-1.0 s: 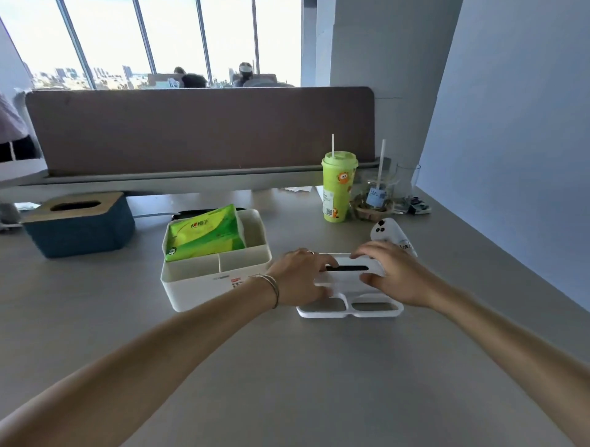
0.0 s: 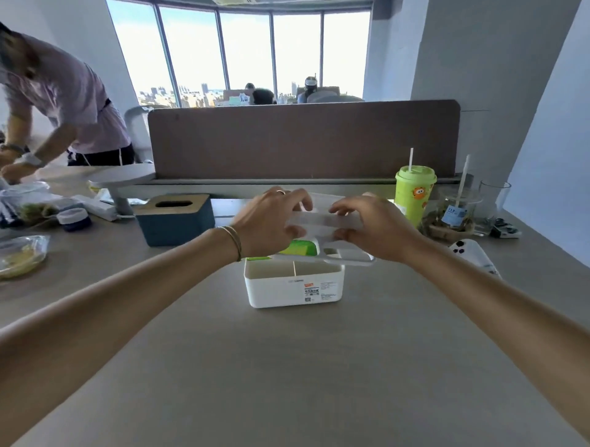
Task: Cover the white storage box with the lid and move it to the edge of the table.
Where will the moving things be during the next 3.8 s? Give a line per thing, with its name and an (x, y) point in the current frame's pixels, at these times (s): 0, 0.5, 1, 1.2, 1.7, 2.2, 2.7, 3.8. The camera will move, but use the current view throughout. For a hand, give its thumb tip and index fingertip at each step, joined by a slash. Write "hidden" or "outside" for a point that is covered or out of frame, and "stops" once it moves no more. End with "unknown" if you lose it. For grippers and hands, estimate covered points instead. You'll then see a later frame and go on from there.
white slotted lid: (324, 230) (291, 241) (295, 245) (294, 244) (294, 246) (296, 246) (290, 244) (251, 209)
white storage box: (294, 274) (294, 274) (294, 274) (294, 274) (294, 274) (294, 274) (290, 269) (247, 225)
left hand: (305, 230)/(307, 209) (275, 245)/(279, 222) (279, 249)/(281, 231) (274, 226)/(280, 218) (278, 233)/(279, 217) (280, 235)/(281, 219) (254, 250)/(264, 240) (219, 202)/(230, 203)
right hand: (332, 236)/(332, 211) (304, 242)/(301, 227) (312, 250)/(309, 237) (309, 231)/(306, 226) (298, 230)/(300, 212) (298, 233)/(301, 211) (326, 241)/(316, 237) (270, 203)/(280, 196)

